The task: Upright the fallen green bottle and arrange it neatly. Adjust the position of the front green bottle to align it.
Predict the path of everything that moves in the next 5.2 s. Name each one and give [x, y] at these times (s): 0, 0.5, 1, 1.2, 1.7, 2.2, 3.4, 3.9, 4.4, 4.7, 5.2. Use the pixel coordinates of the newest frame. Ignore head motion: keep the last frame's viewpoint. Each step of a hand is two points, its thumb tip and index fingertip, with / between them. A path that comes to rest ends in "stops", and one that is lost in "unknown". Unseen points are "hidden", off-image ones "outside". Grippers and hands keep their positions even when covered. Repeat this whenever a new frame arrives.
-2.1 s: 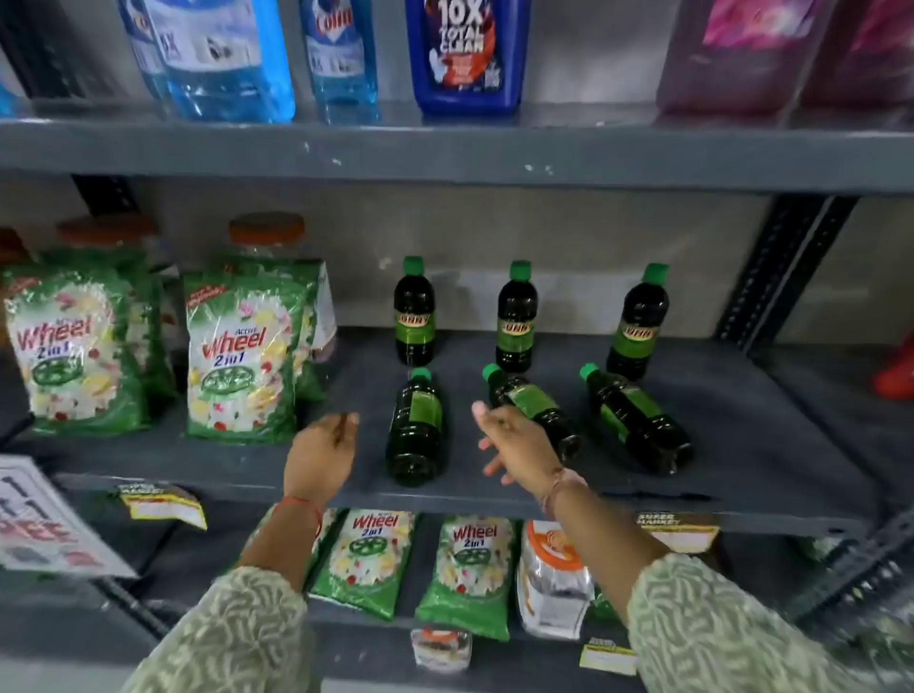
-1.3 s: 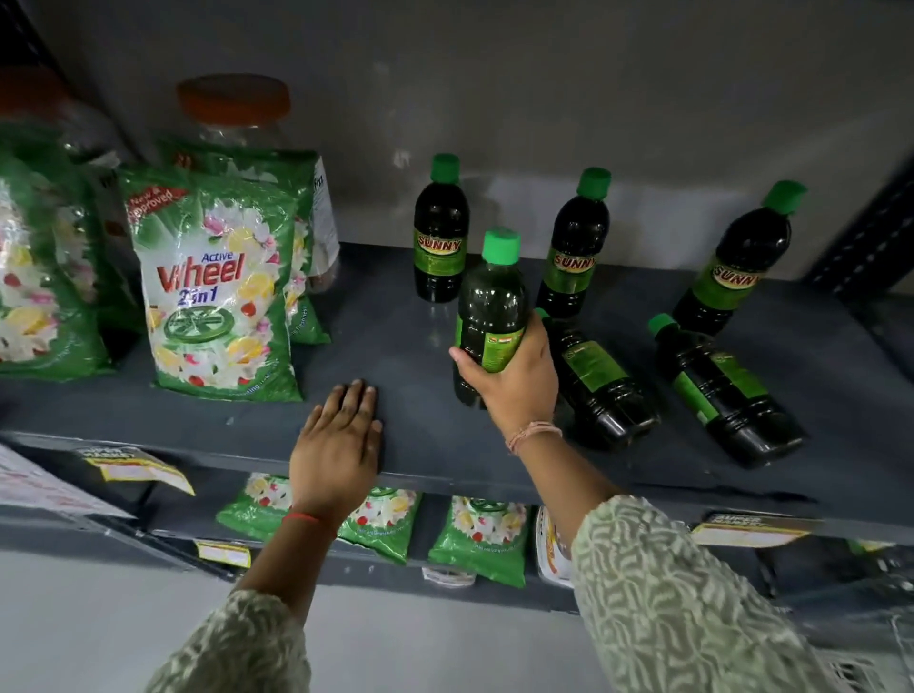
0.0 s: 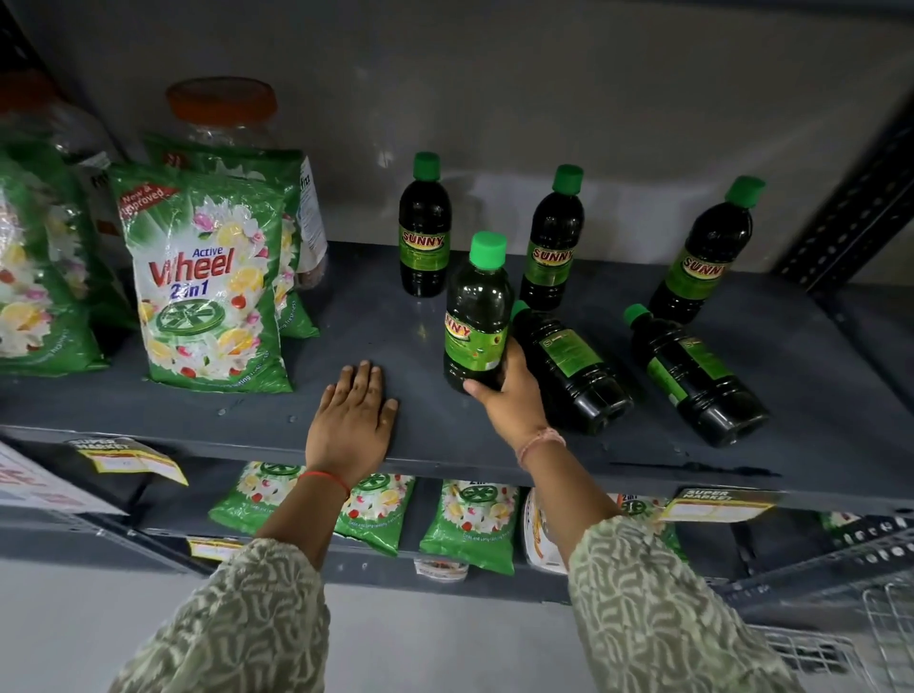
dark green Sunny bottle: [478, 316] [481, 316] [482, 324] [485, 358] [482, 376] stops
dark green Sunny bottle: [573, 366] [573, 366] [573, 366] [573, 366] [573, 366] [583, 320] [576, 328] [581, 372] [584, 386] stops
dark green Sunny bottle: [695, 376] [695, 376] [695, 376] [695, 376] [695, 376] [695, 376] [695, 376] [695, 376] [695, 376] [686, 363] [696, 337]
left hand: [388, 396]/[373, 360] [389, 395]/[374, 359] [389, 397]/[374, 361] [390, 398]/[375, 362] [390, 396]/[376, 361] [403, 398]/[383, 363] [402, 398]/[384, 361] [404, 402]/[386, 366] [412, 405]/[396, 369] stops
right hand: [466, 383]/[491, 335] [464, 382]/[491, 337] [465, 390]/[494, 350] [470, 431]/[497, 388] [482, 441]/[536, 386] [533, 358]/[593, 350] [573, 394]/[592, 355] [551, 439]/[575, 405] [619, 417]/[694, 358] [653, 383]/[694, 372] [646, 375]/[701, 346]

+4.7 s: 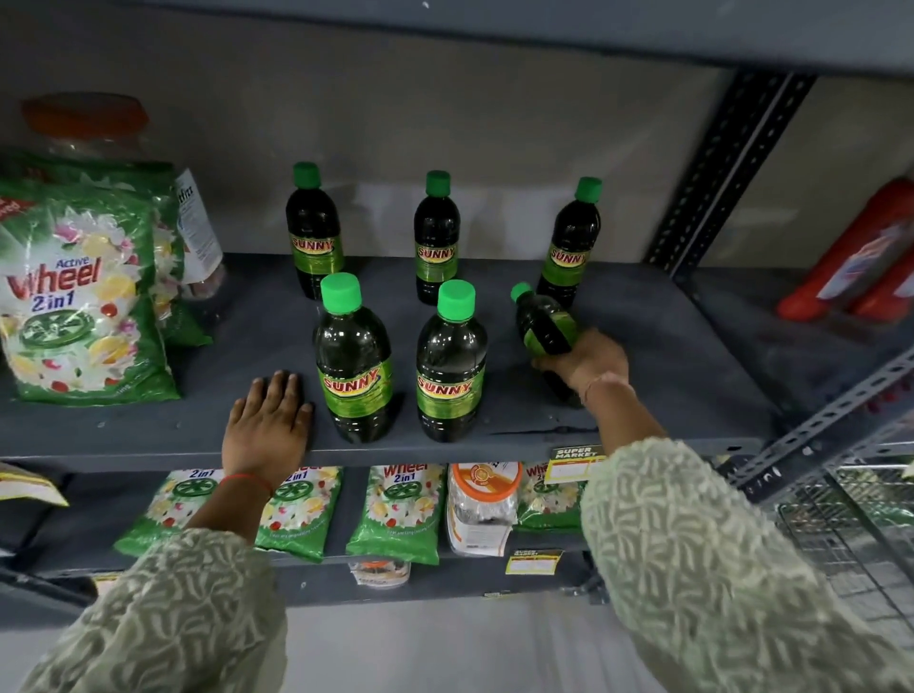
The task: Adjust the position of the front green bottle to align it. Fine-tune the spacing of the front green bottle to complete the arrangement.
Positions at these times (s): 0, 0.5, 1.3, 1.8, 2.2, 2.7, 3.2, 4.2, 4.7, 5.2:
dark green Sunny bottle: [353, 361] [353, 361] [353, 361] [353, 361] [353, 361] [353, 361] [353, 361] [353, 361] [341, 356] [243, 356]
dark green Sunny bottle: [554, 340] [555, 315] [544, 321] [542, 311] [543, 354] [548, 363] [548, 365] [638, 365] stops
left hand: [305, 404]/[291, 370] [304, 402]/[290, 368] [303, 402]/[291, 369] [304, 402]/[291, 368] [305, 401]/[290, 368] [296, 392]/[285, 379] [476, 441]/[410, 395] [465, 443]/[418, 409] [388, 411]/[331, 386] [302, 416]/[236, 381]
right hand: [527, 360]/[565, 349] [516, 353]/[564, 324] [524, 387]/[551, 346] [504, 371]/[545, 350] [507, 411]/[550, 384] [508, 426]/[554, 389] [512, 431]/[555, 392] [594, 451]/[668, 416] [430, 428]/[476, 374] [433, 422]/[482, 382]

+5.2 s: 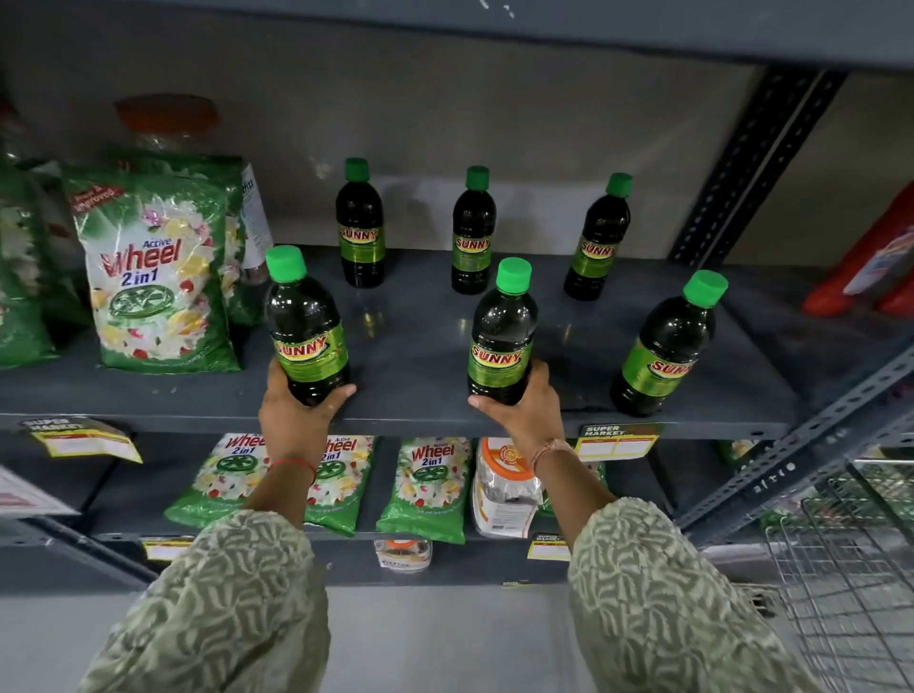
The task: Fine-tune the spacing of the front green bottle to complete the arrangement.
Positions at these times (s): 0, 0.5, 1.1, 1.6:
left hand: [354, 386]/[295, 353] [356, 390]/[298, 354] [352, 396]/[299, 360] [359, 405]/[295, 354]

